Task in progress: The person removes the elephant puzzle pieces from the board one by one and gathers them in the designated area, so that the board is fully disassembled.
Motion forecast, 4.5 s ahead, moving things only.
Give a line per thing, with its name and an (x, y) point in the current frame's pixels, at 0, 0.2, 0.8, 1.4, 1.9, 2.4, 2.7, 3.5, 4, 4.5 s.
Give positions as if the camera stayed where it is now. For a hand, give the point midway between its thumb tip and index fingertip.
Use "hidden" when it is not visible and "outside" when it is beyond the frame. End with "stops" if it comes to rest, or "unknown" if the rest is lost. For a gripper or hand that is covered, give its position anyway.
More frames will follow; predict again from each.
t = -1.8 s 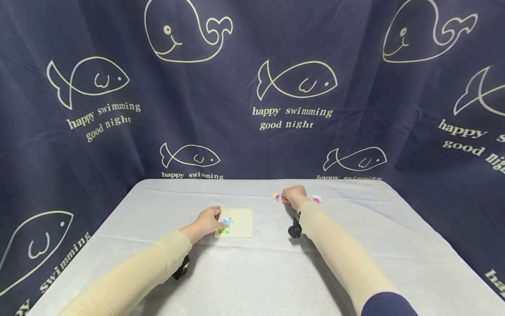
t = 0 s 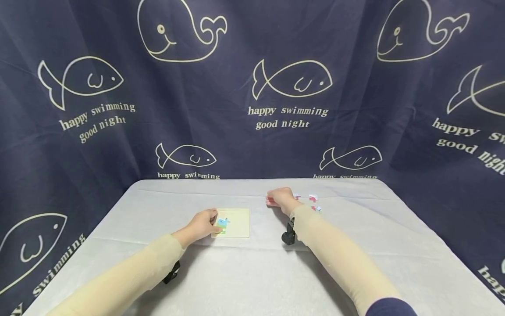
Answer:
light blue puzzle piece: (223, 222) (223, 222) (223, 222) (223, 222) (223, 222) (222, 222) (222, 221) (224, 220) (230, 218) (234, 211)
right hand: (274, 196) (266, 196) (243, 206) (232, 217) (229, 222) (231, 223) (230, 220) (232, 219) (237, 216) (242, 212)

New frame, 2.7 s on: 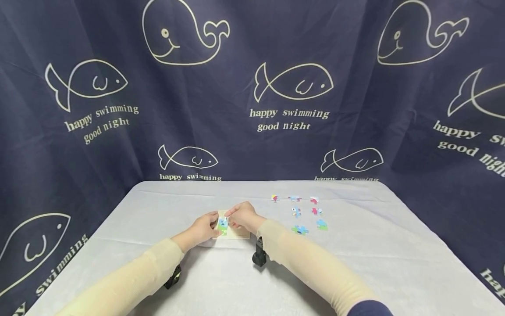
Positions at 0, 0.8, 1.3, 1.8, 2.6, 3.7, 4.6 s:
light blue puzzle piece: (223, 222) (225, 221) (231, 219) (235, 213) (246, 208) (274, 209) (277, 211)
right hand: (231, 221) (234, 220) (239, 217) (244, 213) (256, 207) (283, 208) (288, 208)

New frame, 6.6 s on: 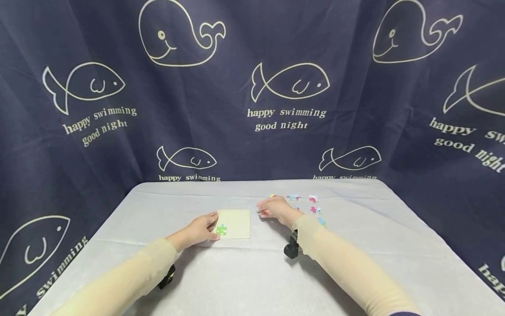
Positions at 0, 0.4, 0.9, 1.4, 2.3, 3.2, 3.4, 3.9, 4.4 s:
green puzzle piece: (221, 230) (221, 230) (221, 230) (221, 230) (221, 230) (222, 226) (226, 224) (237, 221) (249, 218)
right hand: (263, 208) (255, 210) (246, 214) (233, 225) (227, 230) (229, 222) (232, 220) (244, 216) (256, 213)

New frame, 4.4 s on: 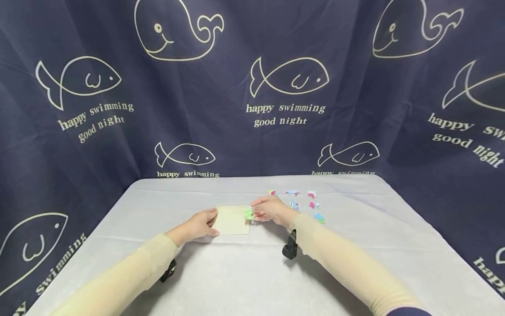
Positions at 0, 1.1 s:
green puzzle piece: (249, 214) (274, 217)
right hand: (255, 209) (281, 212)

